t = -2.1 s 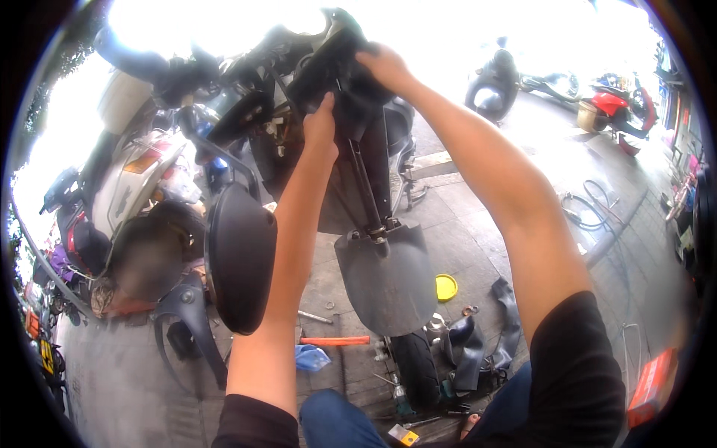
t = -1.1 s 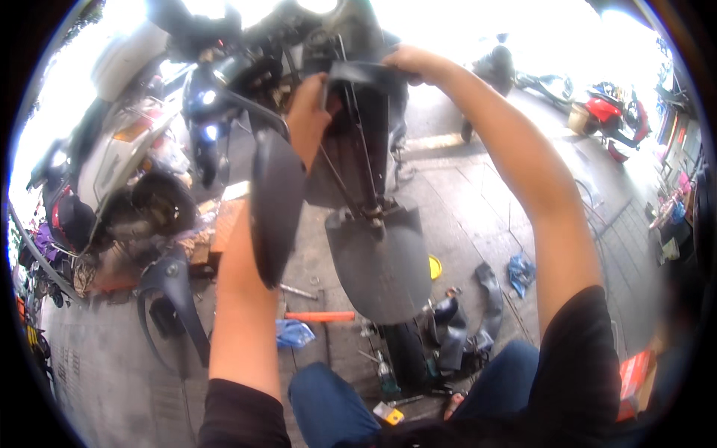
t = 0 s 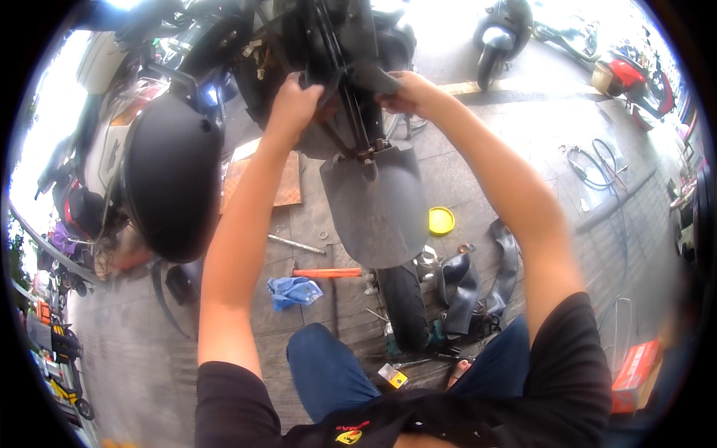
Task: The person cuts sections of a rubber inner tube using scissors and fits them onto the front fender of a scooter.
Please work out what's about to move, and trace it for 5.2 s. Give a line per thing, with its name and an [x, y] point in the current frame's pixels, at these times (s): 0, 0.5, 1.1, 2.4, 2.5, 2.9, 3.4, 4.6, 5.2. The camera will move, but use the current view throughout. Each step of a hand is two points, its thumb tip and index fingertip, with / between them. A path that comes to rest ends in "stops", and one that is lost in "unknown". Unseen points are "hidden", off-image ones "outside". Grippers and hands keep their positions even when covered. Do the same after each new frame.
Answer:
black cut rubber sheet: [358, 78] [348, 126] [327, 120] [355, 123] [360, 122] [358, 132] [363, 139] [343, 145] [338, 148]
left hand: [321, 79]/[322, 79] [306, 110]/[313, 110] [321, 115]/[311, 113] [333, 135]/[329, 108] [335, 126]/[331, 100] [313, 135]/[324, 112] [326, 153]/[332, 130] [324, 154]/[323, 137] [325, 137]/[320, 131]
right hand: [383, 85]/[377, 83] [382, 109]/[390, 109] [352, 140]/[335, 117] [337, 101]/[347, 83] [339, 100]/[349, 80] [332, 104]/[337, 88] [341, 104]/[341, 89] [370, 140]/[357, 133] [368, 143]/[347, 136]

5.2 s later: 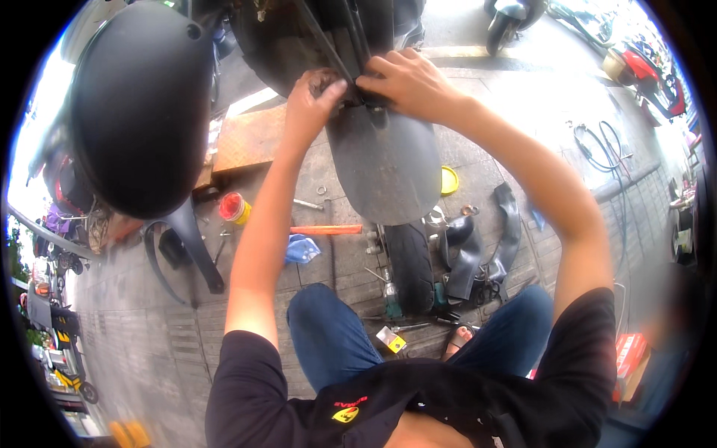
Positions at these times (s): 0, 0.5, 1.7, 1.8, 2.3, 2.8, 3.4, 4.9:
black cut rubber sheet: [353, 94] [351, 90] [348, 94] [350, 93] [341, 78] [363, 68] [368, 67] [357, 72]
left hand: [340, 82]/[334, 76] [325, 74]/[327, 68] [344, 105]/[337, 92] [344, 101]/[336, 90] [333, 87]/[330, 73] [332, 83]/[328, 69] [337, 92]/[334, 84] [332, 89]/[327, 79]
right hand: [386, 91]/[365, 82] [371, 81]/[364, 70] [373, 88]/[358, 85] [373, 85]/[368, 80] [361, 70]/[363, 62] [388, 83]/[376, 56] [394, 78]/[385, 60] [399, 85]/[390, 70]

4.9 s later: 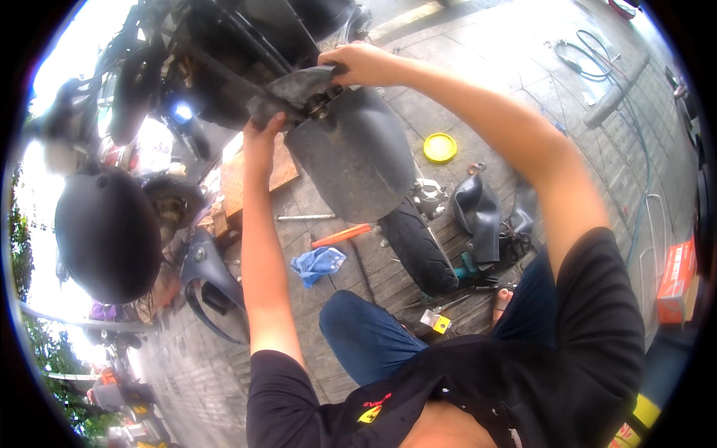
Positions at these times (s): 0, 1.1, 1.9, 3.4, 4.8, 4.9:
black cut rubber sheet: [297, 87] [293, 99] [295, 96] [305, 91] [317, 116] [317, 118]
left hand: [282, 113]/[276, 104] [288, 120]/[293, 111] [276, 103]/[284, 106] [303, 106]/[305, 102] [290, 111]/[276, 105] [288, 111]/[274, 106]
right hand: [339, 81]/[324, 71] [327, 98]/[318, 84] [315, 104]/[313, 90] [330, 95]/[324, 76] [353, 133]/[333, 112] [353, 133]/[333, 112]

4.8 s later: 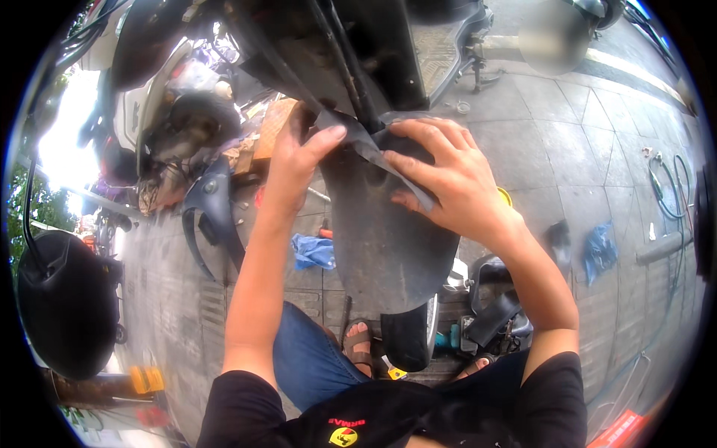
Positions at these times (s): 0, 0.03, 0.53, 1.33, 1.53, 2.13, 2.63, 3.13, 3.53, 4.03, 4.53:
black cut rubber sheet: [370, 146] [369, 146] [380, 111] [359, 72] [355, 92] [408, 102] [418, 97] [413, 91] [402, 97] [420, 91] [443, 82]
black-handled scissors: hidden hidden hidden hidden hidden [507, 328] [510, 328] [537, 302] [582, 248] [421, 100] [355, 60]
black rubber inner tube: [493, 308] [493, 308] [493, 308] [493, 308] [493, 308] [493, 308] [493, 308] [513, 295] [507, 299] stops
left hand: [338, 124]/[327, 99] [334, 123]/[325, 98] [293, 80]/[303, 72] [294, 86]/[312, 72] [311, 99]/[321, 90] [337, 98]/[343, 83] [348, 108]/[339, 70] [345, 98]/[334, 68] [334, 96]/[333, 73] [343, 83]/[346, 67] [349, 79]/[360, 58]
right hand: [404, 189]/[391, 154] [405, 189]/[392, 154] [380, 182]/[380, 111] [493, 325]/[496, 320] [512, 321]/[519, 312] [495, 349]/[519, 324] [505, 340]/[525, 321] [531, 328]/[545, 312] [567, 262]/[580, 216] [414, 139]/[436, 79] [429, 80]/[475, 30]

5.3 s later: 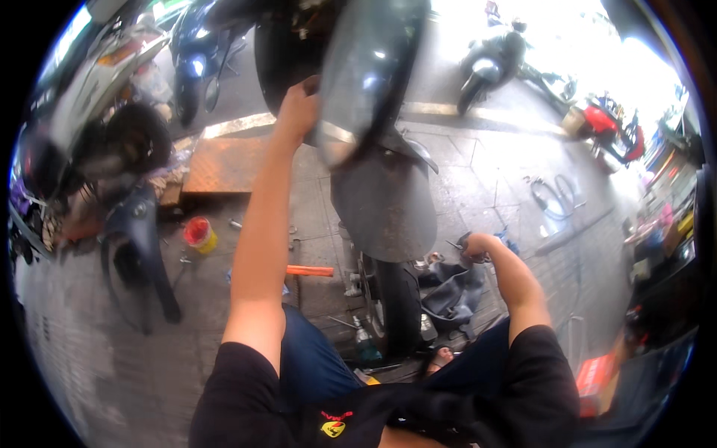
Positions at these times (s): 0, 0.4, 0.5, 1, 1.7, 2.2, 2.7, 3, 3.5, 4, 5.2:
black cut rubber sheet: [398, 143] [387, 154] [387, 154] [380, 172] [385, 176] [377, 174] [380, 173] [382, 169] [385, 162] [370, 158] [385, 157]
black-handled scissors: [464, 246] [447, 288] [447, 288] [447, 288] [447, 288] [447, 288] [447, 288] [447, 288] [447, 288] [447, 288] hidden
left hand: [333, 87]/[332, 83] [338, 118]/[341, 103] [371, 126]/[385, 106] [360, 167]/[374, 155] [360, 171]/[373, 163] [348, 175]/[361, 165] [353, 173]/[363, 160] [358, 171]/[365, 158] [364, 154]/[361, 127] [357, 143]/[335, 130] [355, 313]/[351, 304]
right hand: [465, 258]/[470, 254] [453, 269]/[456, 266] [451, 233]/[453, 228] [402, 152]/[396, 141] [402, 160]/[397, 151] [390, 157]/[382, 149] [387, 157]/[380, 149] [387, 154]/[381, 148] [388, 154]/[377, 145] [375, 159]/[373, 149] [386, 218]/[373, 215]

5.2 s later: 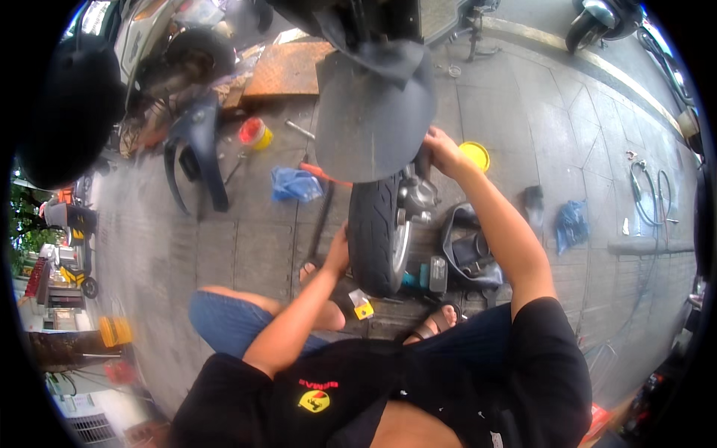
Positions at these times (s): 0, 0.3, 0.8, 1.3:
scooter front wheel: [379, 233] [376, 242] [356, 238] [357, 239]
left hand: [360, 233]/[363, 222] [350, 201]/[354, 197] [337, 178]/[349, 179] [350, 164]/[361, 166]

